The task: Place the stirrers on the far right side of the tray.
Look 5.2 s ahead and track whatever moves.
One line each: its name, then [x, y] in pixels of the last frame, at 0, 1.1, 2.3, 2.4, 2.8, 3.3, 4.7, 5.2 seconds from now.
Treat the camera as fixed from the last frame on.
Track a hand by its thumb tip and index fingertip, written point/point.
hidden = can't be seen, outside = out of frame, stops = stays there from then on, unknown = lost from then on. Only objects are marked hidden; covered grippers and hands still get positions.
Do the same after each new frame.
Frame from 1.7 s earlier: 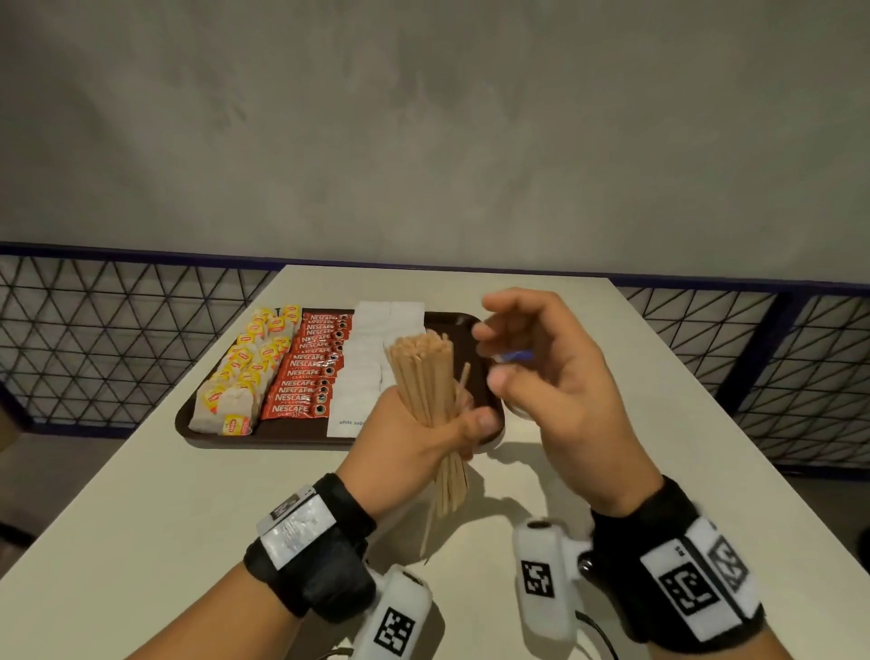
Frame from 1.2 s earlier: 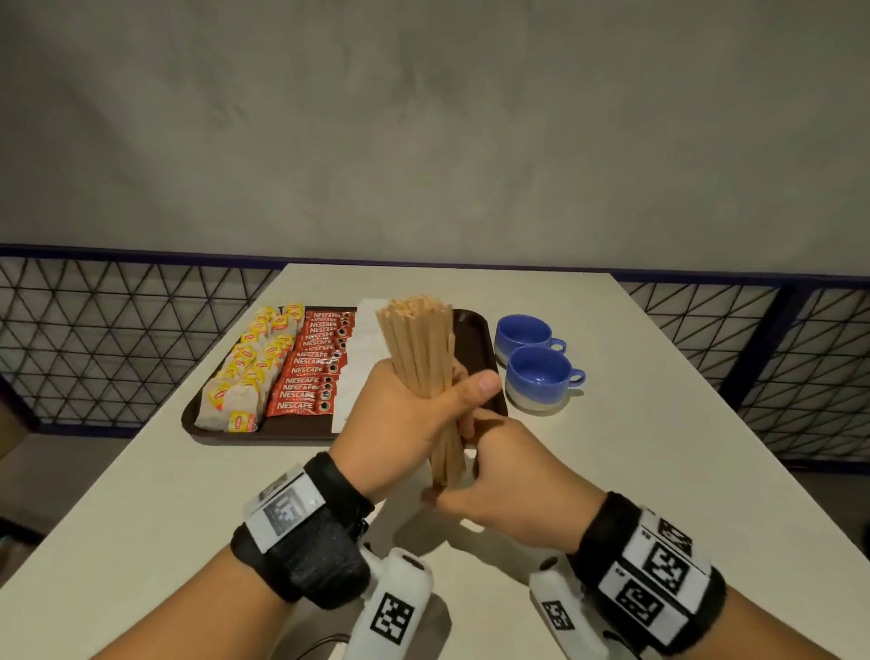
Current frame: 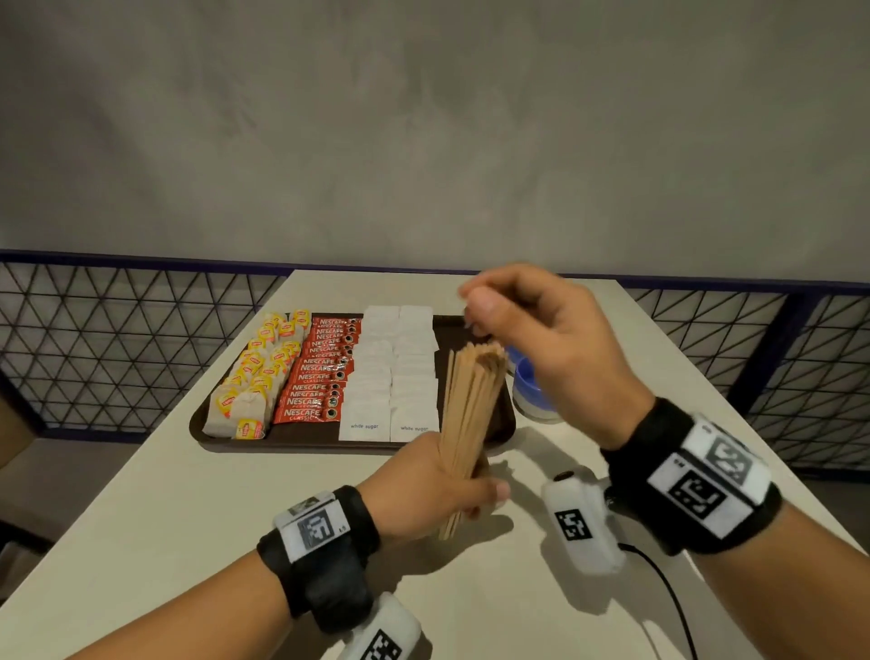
bundle of wooden stirrers: [464, 435] [468, 331] [457, 358] [462, 357] [462, 358] [459, 360] [460, 350] [462, 349]
left hand: [511, 489]/[484, 499] [437, 395]/[436, 369] [469, 394]/[458, 376] [480, 397]/[471, 376] [478, 400]/[458, 386] [470, 401]/[455, 380] [458, 376]/[432, 379] [467, 369]/[458, 370]
right hand: [476, 298]/[462, 297] [445, 326]/[446, 332] [464, 339]/[476, 342] [470, 344]/[479, 346] [467, 330]/[469, 339] [465, 332]/[471, 344] [466, 394]/[481, 401] [474, 391]/[487, 401]

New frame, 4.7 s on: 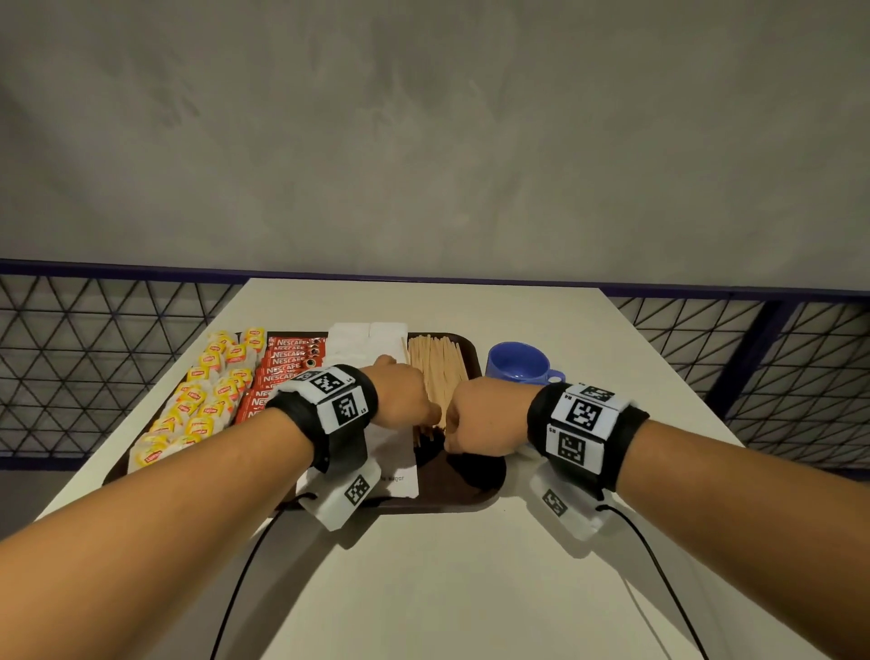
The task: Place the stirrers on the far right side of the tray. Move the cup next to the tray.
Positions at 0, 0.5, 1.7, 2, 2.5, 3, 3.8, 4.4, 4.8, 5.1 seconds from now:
bundle of wooden stirrers: [439, 377] [441, 377] [413, 308] stops
dark brown tray of sachets: [319, 414] [319, 414] [319, 414] [326, 419] [328, 411] [316, 358] [323, 325] stops
blue cup: [518, 367] [518, 367] [518, 367] [518, 367] [518, 367] [518, 367] [518, 367] [517, 363] [515, 365] [494, 341]
blue cup: hidden [540, 410] [540, 410] [540, 410] [540, 410] [540, 410] [538, 413] [536, 416] [538, 413] [528, 392]
left hand: [438, 411]/[407, 414] [448, 404]/[437, 404] [248, 478]/[240, 476] [153, 533]/[182, 513] [150, 499]/[164, 496] [173, 413]/[181, 412] [208, 365]/[212, 366] [513, 370]/[524, 356] [511, 371]/[510, 373] [490, 342]/[489, 337]
right hand: [448, 435]/[465, 440] [457, 431]/[472, 441] [453, 485]/[443, 475] [445, 509]/[437, 501] [442, 487]/[430, 485] [411, 410]/[406, 410] [400, 360]/[405, 355] [536, 423]/[537, 374] [548, 425]/[549, 392] [532, 396]/[541, 362]

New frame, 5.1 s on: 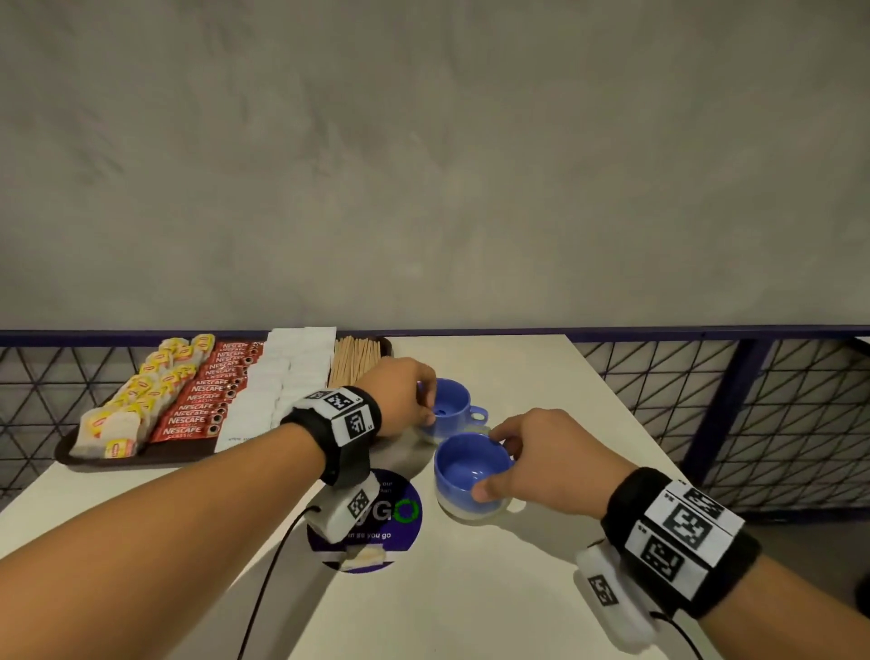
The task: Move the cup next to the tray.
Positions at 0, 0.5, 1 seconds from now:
blue cup: [443, 407] [425, 377] [414, 348]
blue cup: [472, 476] [461, 459] [460, 453]
left hand: [430, 414]/[429, 409] [416, 403]/[430, 388] [419, 385]/[424, 346]
right hand: [470, 489]/[486, 438] [461, 468]/[475, 423] [456, 461]/[473, 412]

